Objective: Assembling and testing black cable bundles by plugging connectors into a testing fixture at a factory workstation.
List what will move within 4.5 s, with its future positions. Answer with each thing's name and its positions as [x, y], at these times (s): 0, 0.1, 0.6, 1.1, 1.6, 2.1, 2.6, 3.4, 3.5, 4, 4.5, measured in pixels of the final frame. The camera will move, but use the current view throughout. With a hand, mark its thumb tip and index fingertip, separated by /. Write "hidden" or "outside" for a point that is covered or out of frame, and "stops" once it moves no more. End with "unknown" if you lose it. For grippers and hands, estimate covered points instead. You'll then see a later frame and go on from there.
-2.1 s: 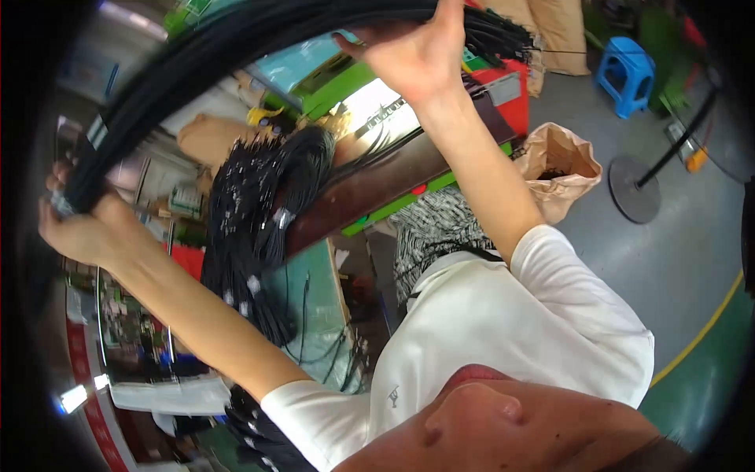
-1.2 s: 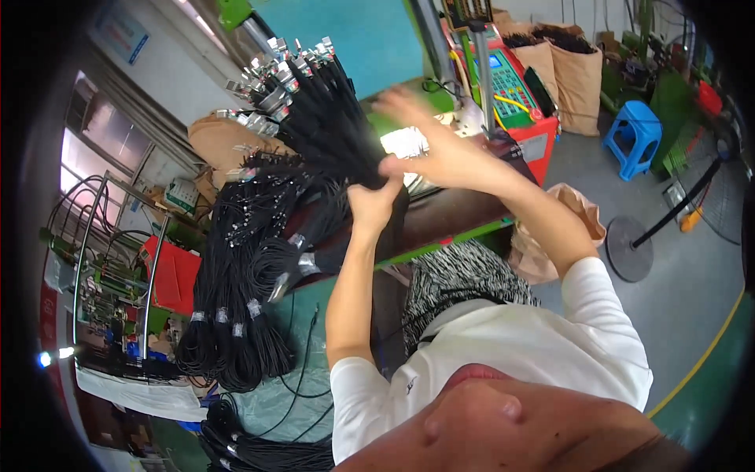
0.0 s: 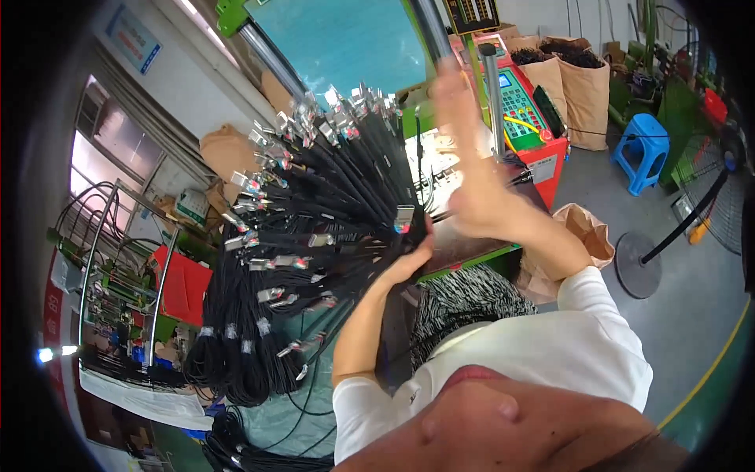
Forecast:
large tied bundle of black cables: [366, 230] [382, 231] [396, 249] [426, 258] [417, 241] [423, 247] [420, 234] [430, 267] [426, 264] [426, 252] [423, 236]
left hand: [422, 226]/[442, 220] [400, 230]/[419, 218] [493, 230]/[494, 196] [376, 298]/[360, 254] [357, 260]/[339, 233] [352, 274]/[339, 245] [350, 266]/[334, 240] [360, 278]/[338, 256] [359, 277]/[337, 254] [355, 282]/[344, 248] [366, 267]/[345, 241]
right hand: [419, 207]/[431, 83] [403, 227]/[405, 111] [487, 287]/[469, 256] [510, 232]/[501, 194] [491, 220]/[483, 179] [498, 236]/[488, 189] [491, 224]/[487, 186] [501, 243]/[491, 201] [502, 243]/[492, 201] [500, 236]/[496, 195] [499, 220]/[497, 185]

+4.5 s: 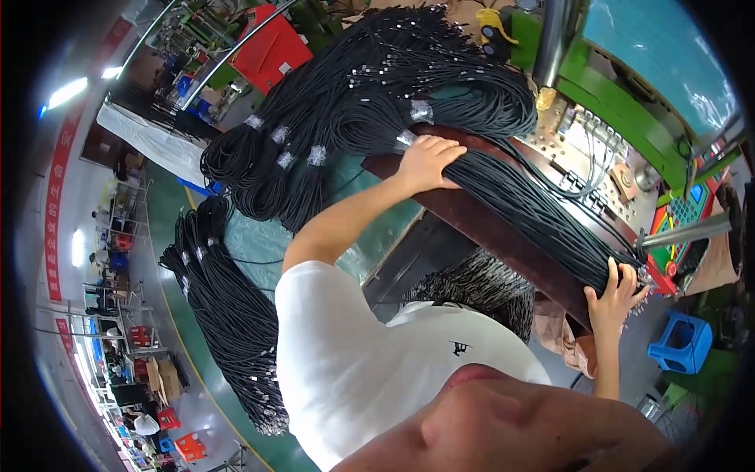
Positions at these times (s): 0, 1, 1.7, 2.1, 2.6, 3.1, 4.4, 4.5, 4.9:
metal connector holder bar: hidden [570, 215] [570, 215] [570, 215] [570, 215] [570, 215] [558, 226] [561, 232] [557, 227]
small bunch of black cables: hidden hidden [604, 234] [562, 215] [578, 217] [603, 246] [562, 228] stops
left hand: [458, 188]/[464, 150] [538, 206]/[550, 191] [572, 228]/[573, 221] [564, 207]/[561, 199] [575, 221]/[574, 219] [605, 254]/[604, 260] [563, 230]/[567, 244] [563, 211]/[564, 221] [565, 218]/[569, 238]
right hand: [585, 285]/[614, 261] [607, 213]/[608, 205] [634, 261]/[639, 258] [620, 221]/[623, 218] [624, 356]/[637, 352] [636, 237]/[608, 224] [592, 226]/[598, 213] [594, 226]/[598, 214] [579, 223]/[583, 213]

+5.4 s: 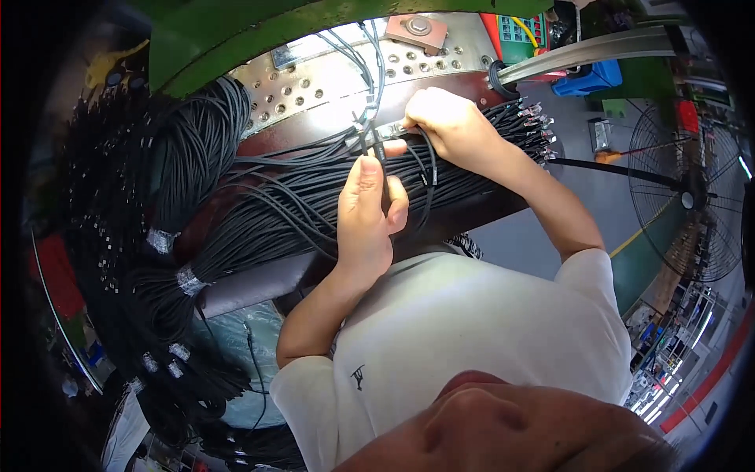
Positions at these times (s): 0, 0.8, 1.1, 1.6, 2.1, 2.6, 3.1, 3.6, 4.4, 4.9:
metal connector holder bar: [383, 133] [384, 134] [391, 132] [398, 132] [415, 132] [409, 128] [411, 124] [411, 124] [394, 138] [338, 74]
metal connector holder bar: [321, 45] [321, 45] [321, 45] [321, 45] [321, 45] [321, 45] [315, 44] [335, 52] [351, 68] [351, 68]
small bunch of black cables: [395, 183] [402, 182] [413, 171] [431, 174] [438, 159] [435, 187] [433, 182] [433, 182] [429, 198] [408, 136]
small bunch of black cables with molded plugs: [374, 92] [374, 92] [374, 92] [374, 92] [374, 92] [374, 92] [367, 86] [325, 110] [262, 100] [262, 100]
black plastic molding runner: hidden hidden hidden hidden hidden hidden hidden [320, 59] [358, 86] [358, 86]
left hand: [366, 157]/[401, 149] [380, 165]/[408, 168] [400, 164]/[425, 175] [407, 162]/[442, 176] [451, 176]/[452, 202] [305, 63]/[315, 66] [360, 38]/[379, 49] [320, 117]/[321, 153] [341, 135]/[329, 125] [377, 96]/[401, 104]
right hand: [423, 126]/[414, 120] [417, 133]/[411, 127] [426, 122]/[417, 104] [442, 122]/[435, 114] [436, 135]/[428, 127] [455, 119]/[448, 110] [425, 19]/[416, 25] [366, 55]/[359, 44] [428, 123]/[443, 125] [374, 68]/[361, 53]

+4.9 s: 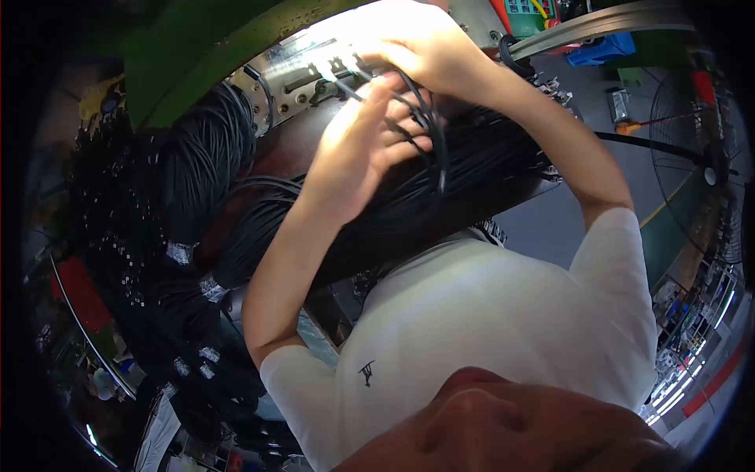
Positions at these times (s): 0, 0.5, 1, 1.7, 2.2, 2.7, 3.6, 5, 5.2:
metal connector holder bar: [340, 64] [359, 25] [348, 51] [341, 47] [339, 25] [316, 43] hidden hidden hidden
small bunch of black cables: [419, 124] [374, 101] [389, 101] [389, 99] [385, 97] [380, 111] stops
small bunch of black cables: hidden hidden hidden hidden hidden hidden hidden [493, 117] [479, 164]
left hand: [381, 84]/[410, 90] [301, 39]/[319, 41] [307, 32]/[303, 20] [317, 36]/[289, 22] [306, 40]/[280, 20] [338, 267]/[331, 256] [337, 261]/[329, 245] [365, 237]/[360, 225] [480, 182]/[464, 189]
right hand: [377, 54]/[360, 39] [393, 16]/[388, 15] [385, 16]/[383, 10] [376, 23]/[370, 4] [387, 27]/outside [517, 198]/[517, 183] [518, 182]/[518, 168] [529, 120]/[531, 99] [415, 70]/[412, 63]

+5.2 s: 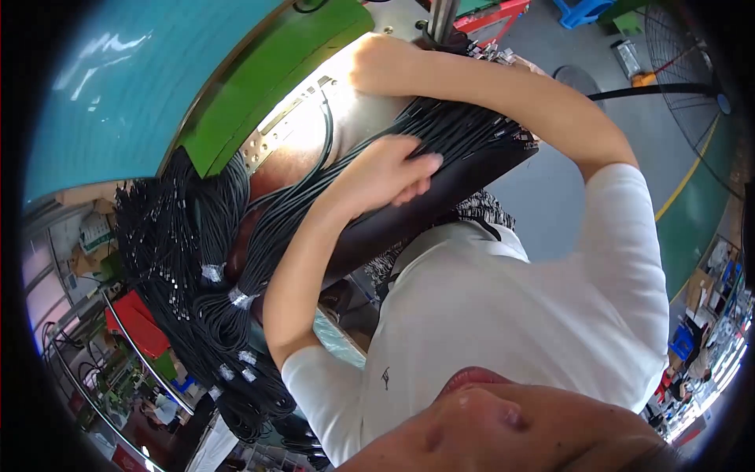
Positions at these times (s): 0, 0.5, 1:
metal connector holder bar: [304, 94] [324, 84] [370, 121]
small bunch of black cables: [431, 151] [474, 141] [435, 151]
left hand: [433, 167]/[425, 179] [471, 147]/[474, 168] [443, 177]/[463, 180]
right hand: [361, 84]/[359, 78] [380, 95]/[370, 84] [408, 100]/[400, 92]

